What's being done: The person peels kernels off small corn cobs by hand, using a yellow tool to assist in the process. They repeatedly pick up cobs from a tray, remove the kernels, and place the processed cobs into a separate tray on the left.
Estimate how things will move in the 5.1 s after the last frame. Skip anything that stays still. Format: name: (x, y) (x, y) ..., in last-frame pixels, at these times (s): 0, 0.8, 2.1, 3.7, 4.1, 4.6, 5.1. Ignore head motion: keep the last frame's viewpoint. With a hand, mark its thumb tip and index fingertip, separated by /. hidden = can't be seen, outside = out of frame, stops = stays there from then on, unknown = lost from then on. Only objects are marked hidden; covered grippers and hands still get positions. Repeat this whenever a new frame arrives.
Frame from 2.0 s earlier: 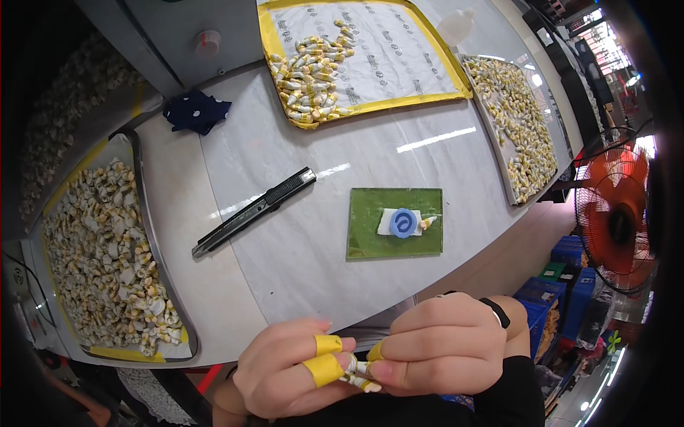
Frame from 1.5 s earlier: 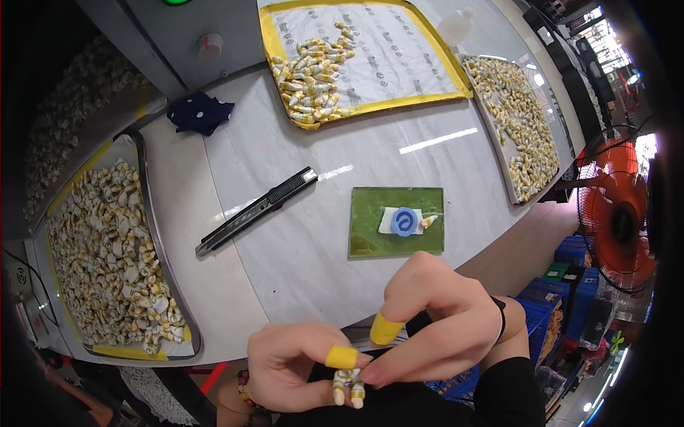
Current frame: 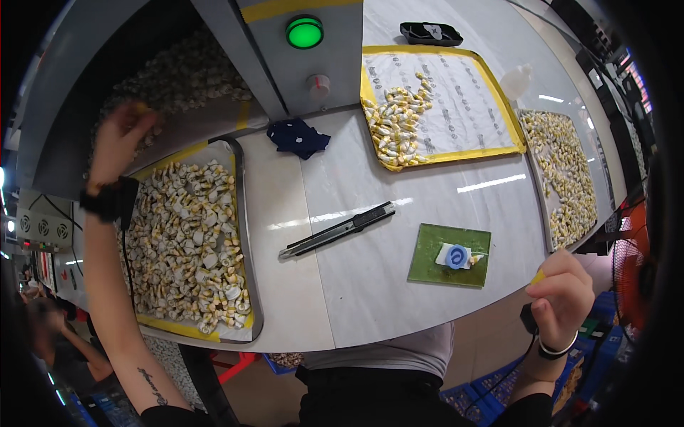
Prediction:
white and yellow figurine body: hidden (363, 362) (386, 348) (359, 360) (352, 363) (354, 360) (384, 376)
left hand: (151, 121)/(147, 112) (356, 386)/(374, 346) (371, 348)/(394, 335) (354, 382)/(367, 339) (351, 378)/(351, 342) (356, 380)/(354, 341) (392, 389)/(393, 360)
right hand: (525, 299)/(530, 287) (426, 150)/(426, 146) (476, 284)/(469, 268) (548, 194)/(552, 190) (550, 202)/(550, 196) (479, 271)/(465, 259) (431, 358)/(438, 351)

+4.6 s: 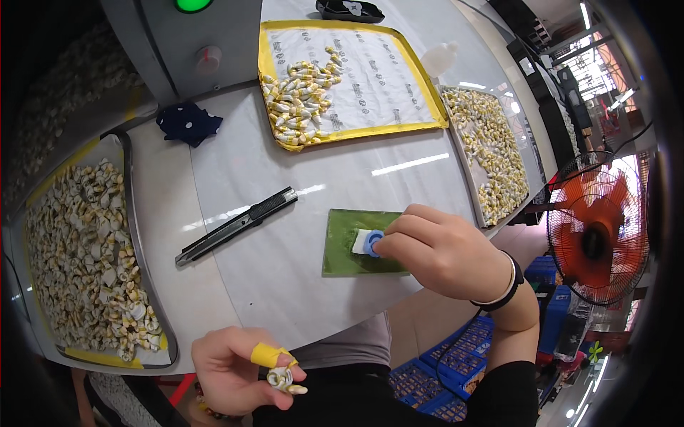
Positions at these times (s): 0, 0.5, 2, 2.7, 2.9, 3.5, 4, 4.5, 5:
white and yellow figurine body: (280, 378) (321, 389) (311, 378) (213, 398) hidden hidden hidden hidden hidden
white and yellow figurine body: hidden hidden hidden hidden hidden hidden (279, 423) (280, 380) (296, 369)
small white and yellow limb piece: hidden (357, 372) (323, 389) hidden hidden hidden hidden hidden hidden
left hand: (290, 400)/(274, 357) (335, 400)/(324, 371) (327, 397)/(319, 355) (213, 401)/(190, 375) (63, 253)/(51, 215) (44, 129)/(40, 117) outside/(288, 413) (264, 399)/(291, 358) (286, 384)/(304, 351)
right hand: (405, 257)/(387, 246) (368, 364)/(374, 359) (346, 377)/(352, 370) (359, 395)/(354, 367) (381, 342)/(381, 317) (439, 234)/(448, 214) (335, 110)/(336, 103) (406, 255)/(403, 248) (410, 252)/(406, 246)

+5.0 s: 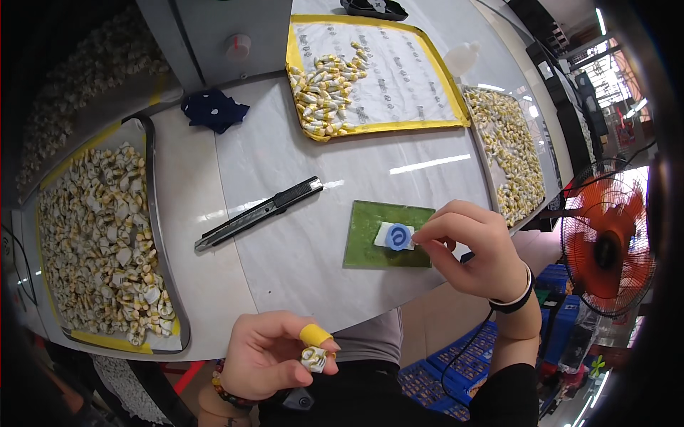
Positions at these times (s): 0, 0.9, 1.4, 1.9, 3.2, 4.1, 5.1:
white and yellow figurine body: (313, 359) (326, 345) (352, 358) (365, 367) (331, 370) (303, 374) (336, 373)
small white and yellow limb piece: (414, 242) (387, 305) (362, 353) hidden (350, 377) (321, 385) (357, 380)
small white and yellow limb piece: hidden hidden hidden hidden hidden (445, 224) (397, 312)
left hand: (303, 373)/(321, 341) (310, 360)/(330, 331) (334, 355)/(354, 352) (348, 356)/(368, 362) (344, 393)/(335, 348) (316, 403)/(311, 351) (348, 384)/(337, 351)
right hand: (430, 246)/(426, 240) (424, 257)/(417, 244) (393, 357)/(379, 354) (393, 358)/(389, 355) (529, 200)/(534, 189) (466, 220)/(461, 203) (417, 306)/(411, 299)

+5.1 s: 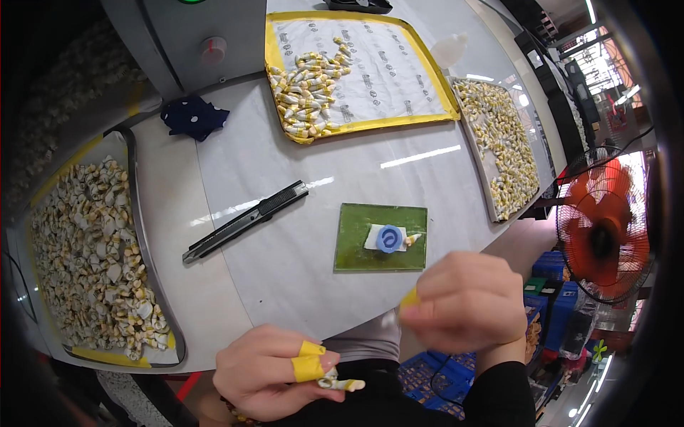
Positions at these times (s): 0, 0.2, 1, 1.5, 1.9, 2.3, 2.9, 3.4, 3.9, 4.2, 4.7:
white and yellow figurine body: (331, 380) (338, 380) (355, 386) (353, 373) (333, 376) (349, 387) hidden hidden hidden hidden hidden
small white and yellow limb piece: (353, 385) (359, 385) (370, 390) (366, 382) (324, 383) hidden hidden hidden hidden hidden hidden
small white and yellow limb piece: (389, 317) (358, 366) (363, 376) (359, 365) (342, 388) hidden hidden hidden hidden hidden hidden
left hand: (344, 390)/(330, 359) (351, 388)/(338, 361) (364, 393)/(345, 375) (363, 369)/(347, 354) (339, 387)/(339, 354) (343, 394)/(342, 375) (75, 109)/(73, 81) (45, 207)/(53, 172) (304, 392)/(328, 376) (282, 367)/(294, 353) (293, 388)/(300, 353)
right hand: (409, 309)/(402, 304) (385, 352)/(378, 349) (366, 368)/(386, 368) (367, 365)/(374, 363) (369, 375)/(359, 364) (363, 396)/(354, 383) (410, 340)/(416, 328) (451, 262)/(459, 251) (331, 102)/(327, 93) (397, 128)/(393, 120) (413, 247)/(413, 243)

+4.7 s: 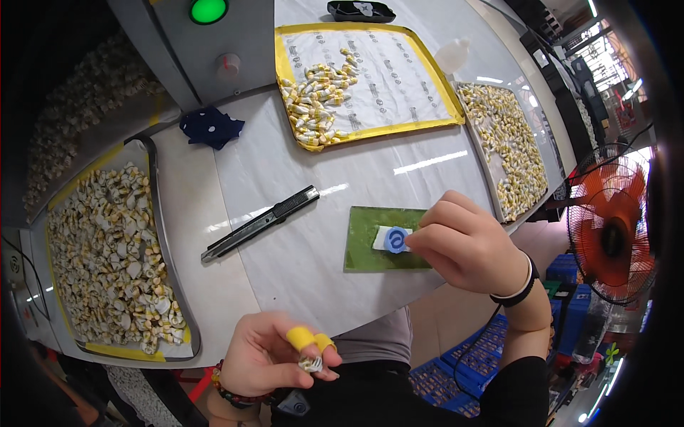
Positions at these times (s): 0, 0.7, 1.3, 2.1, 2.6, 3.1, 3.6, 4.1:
white and yellow figurine body: (311, 364) (334, 344) (347, 360) (304, 360) (301, 363) (304, 365) (317, 369) (352, 377)
small white and yellow limb piece: hidden (377, 335) (348, 350) (312, 367) (309, 372) (315, 373) (337, 376) (373, 381)
left hand: (305, 380)/(313, 347) (311, 356)/(345, 326) (329, 355)/(352, 354) (299, 378)/(319, 346) (288, 379)/(300, 338) (300, 384)/(305, 338) (336, 385)/(321, 345) (363, 380)/(352, 358)
right hand: (423, 249)/(422, 245) (404, 323)/(394, 315) (365, 345)/(357, 341) (508, 169)/(510, 165) (506, 166)/(505, 162) (427, 249)/(420, 238) (417, 259)/(413, 249) (380, 357)/(382, 355)

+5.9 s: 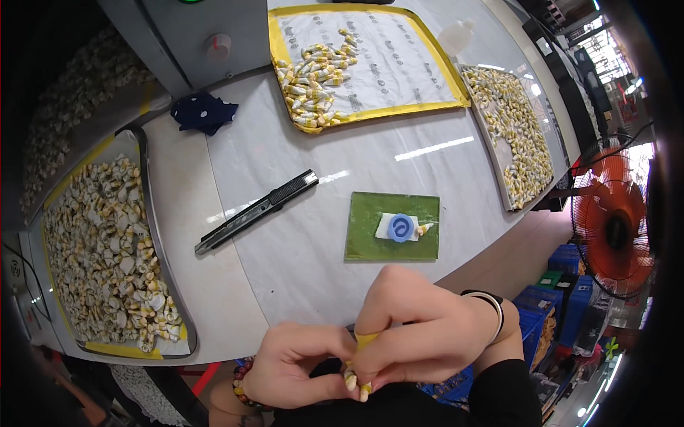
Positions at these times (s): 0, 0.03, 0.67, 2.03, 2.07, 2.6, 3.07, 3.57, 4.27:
white and yellow figurine body: hidden hidden hidden (71, 216) (91, 319) (328, 379) (307, 359) (311, 341) (349, 350)
small white and yellow limb piece: (351, 381) (353, 383) (351, 366) hidden hidden hidden hidden hidden hidden
left hand: (359, 389)/(363, 365) (359, 390)/(363, 367) (361, 379)/(370, 357) (68, 201)/(64, 174) (89, 301)/(75, 254) (331, 399)/(334, 364) (301, 380)/(311, 337) (287, 355)/(321, 323) (330, 337)/(349, 345)
right hand: (368, 387)/(358, 372) (368, 388)/(359, 374) (388, 374)/(378, 357) (463, 194)/(471, 187) (446, 167)/(449, 155) (339, 87)/(341, 81) (431, 208)/(417, 198) (423, 242)/(415, 231) (375, 348)/(376, 332)

